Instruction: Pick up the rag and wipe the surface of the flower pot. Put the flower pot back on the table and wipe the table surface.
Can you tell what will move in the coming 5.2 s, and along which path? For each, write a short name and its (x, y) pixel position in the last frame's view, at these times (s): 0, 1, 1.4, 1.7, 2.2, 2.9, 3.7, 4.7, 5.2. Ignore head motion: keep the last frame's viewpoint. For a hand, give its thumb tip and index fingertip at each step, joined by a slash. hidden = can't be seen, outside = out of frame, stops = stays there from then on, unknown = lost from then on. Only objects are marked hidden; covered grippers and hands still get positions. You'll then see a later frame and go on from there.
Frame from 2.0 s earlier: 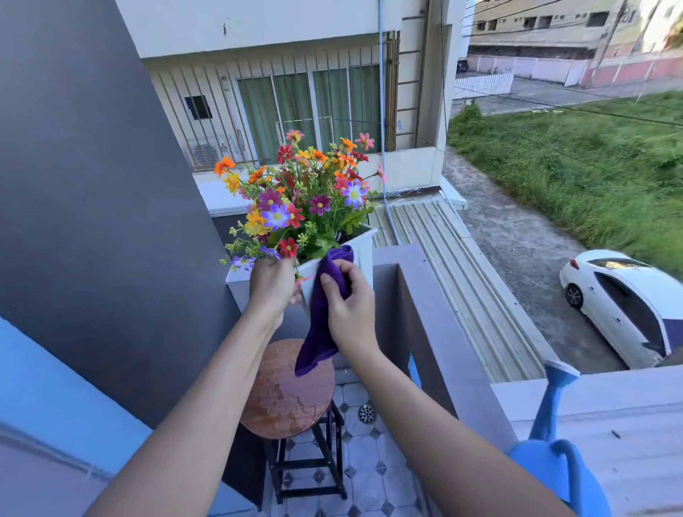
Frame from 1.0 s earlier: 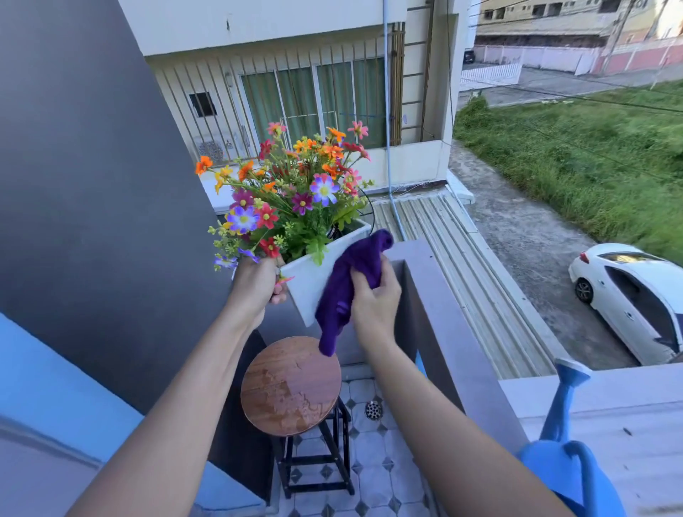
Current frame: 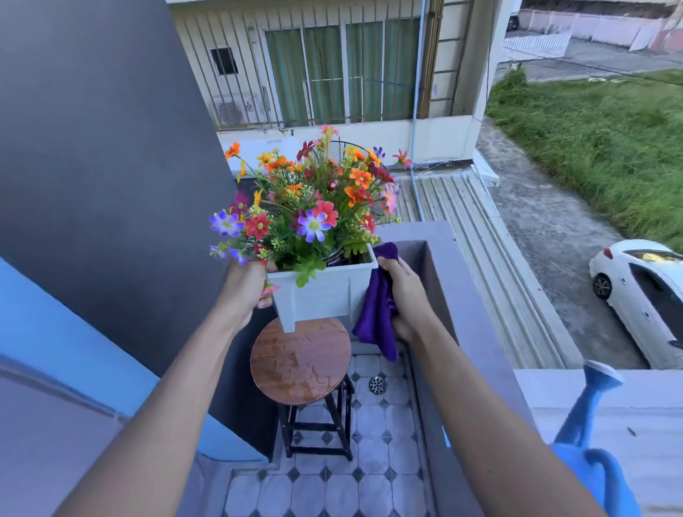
white flower pot with colorful flowers: (312, 243) (255, 255) (256, 257) (255, 257) (258, 258) (258, 258) (250, 254) (252, 254) (257, 255)
purple rag: (379, 303) (296, 345) (311, 331) (318, 323) (292, 368) (329, 351) (317, 321) (313, 325) (289, 376)
left hand: (260, 276)/(266, 275) (236, 278)/(238, 280) (234, 278)/(234, 287) (236, 280)/(236, 286) (240, 280)/(242, 284) (240, 277)/(241, 285) (232, 277)/(234, 286) (234, 275)/(236, 282) (240, 276)/(241, 278)
right hand: (375, 266)/(368, 268) (278, 368)/(282, 353) (314, 347)/(315, 330) (303, 335)/(309, 322) (289, 390)/(288, 372) (309, 367)/(313, 354) (298, 329)/(300, 319) (295, 322)/(302, 314) (276, 400)/(275, 381)

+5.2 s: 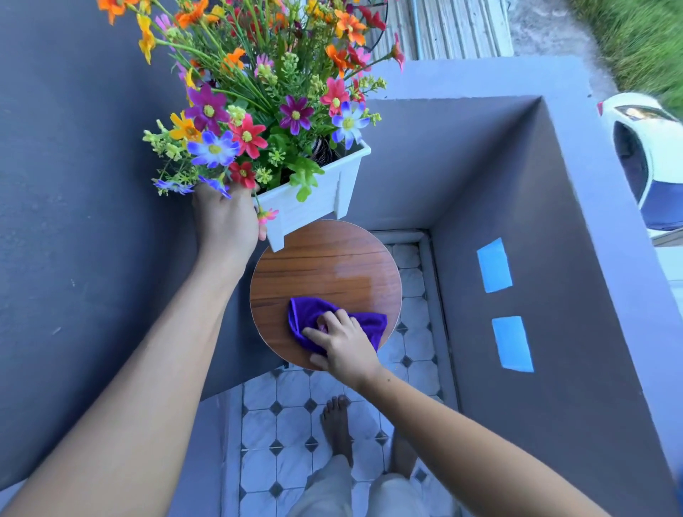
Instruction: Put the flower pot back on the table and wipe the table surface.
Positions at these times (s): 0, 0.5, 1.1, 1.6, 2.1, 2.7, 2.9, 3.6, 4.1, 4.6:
white flower pot with colorful flowers: (277, 132) (283, 132) (285, 128) (281, 124) (289, 123) (288, 132) (289, 132) (299, 153) (315, 220) (335, 256)
purple rag: (331, 322) (408, 296) (344, 269) (409, 258) (364, 278) (355, 263) (327, 309) (354, 290) (377, 369) (402, 380)
left hand: (245, 183)/(249, 189) (248, 186)/(253, 186) (252, 175)/(259, 182) (248, 174)/(254, 178) (253, 174)/(254, 182) (255, 179)/(259, 190) (255, 180)/(256, 193) (263, 206)/(262, 215) (268, 284)/(268, 290) (279, 318)/(275, 324)
right hand: (319, 357)/(313, 330) (407, 288)/(408, 279) (327, 295)/(329, 268) (383, 270)/(391, 251) (347, 298)/(348, 275) (334, 281)/(337, 263) (310, 325)/(309, 303) (333, 314)/(335, 293) (368, 354)/(358, 337) (393, 356)/(399, 307)

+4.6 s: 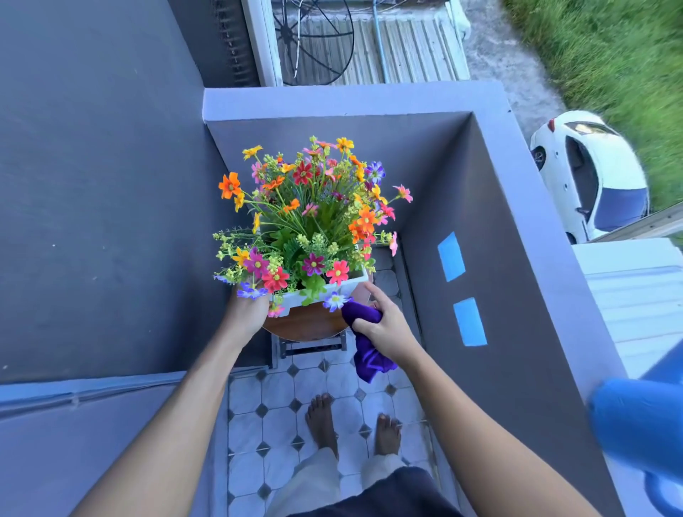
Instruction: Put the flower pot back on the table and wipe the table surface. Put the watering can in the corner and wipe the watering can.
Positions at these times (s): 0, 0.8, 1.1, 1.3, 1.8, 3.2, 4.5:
white flower pot with colorful flowers: (307, 245) (308, 257) (304, 260) (302, 257) (289, 249) stops
purple rag: (367, 343) (359, 349) (362, 351) (368, 351) (453, 370) outside outside
blue watering can: (640, 424) (640, 424) (640, 424) (640, 424) (640, 424) (639, 401) (577, 383)
left hand: (260, 293)/(257, 294) (260, 300)/(263, 300) (257, 307)/(260, 309) (260, 305)/(263, 306) (359, 374)/(344, 391) outside outside
right hand: (358, 324)/(363, 283) (349, 330)/(352, 305) (363, 333)/(360, 329) (378, 336)/(375, 340) (487, 367)/(470, 362) outside outside

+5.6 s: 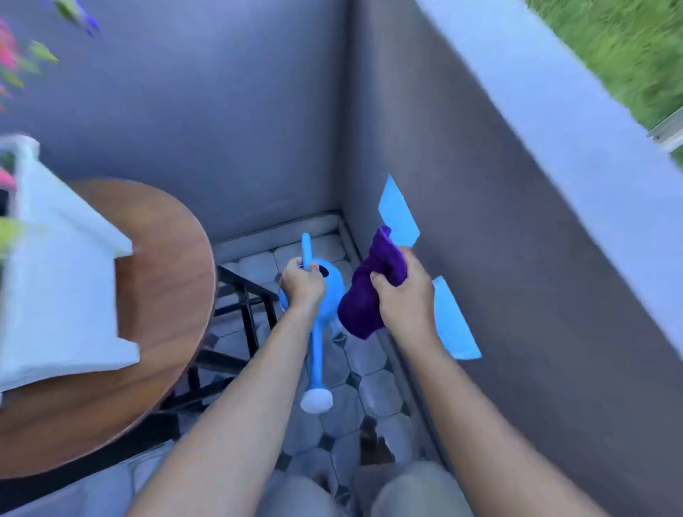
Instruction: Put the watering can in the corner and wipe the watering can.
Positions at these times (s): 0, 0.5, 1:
purple rag: (369, 286) (343, 271) (336, 260)
blue watering can: (320, 293) (313, 271) (311, 265)
left hand: (311, 265)/(311, 262) (310, 259)/(309, 255) (306, 250)/(304, 243)
right hand: (377, 277)/(375, 259) (351, 262)/(349, 252) (339, 249)/(339, 240)

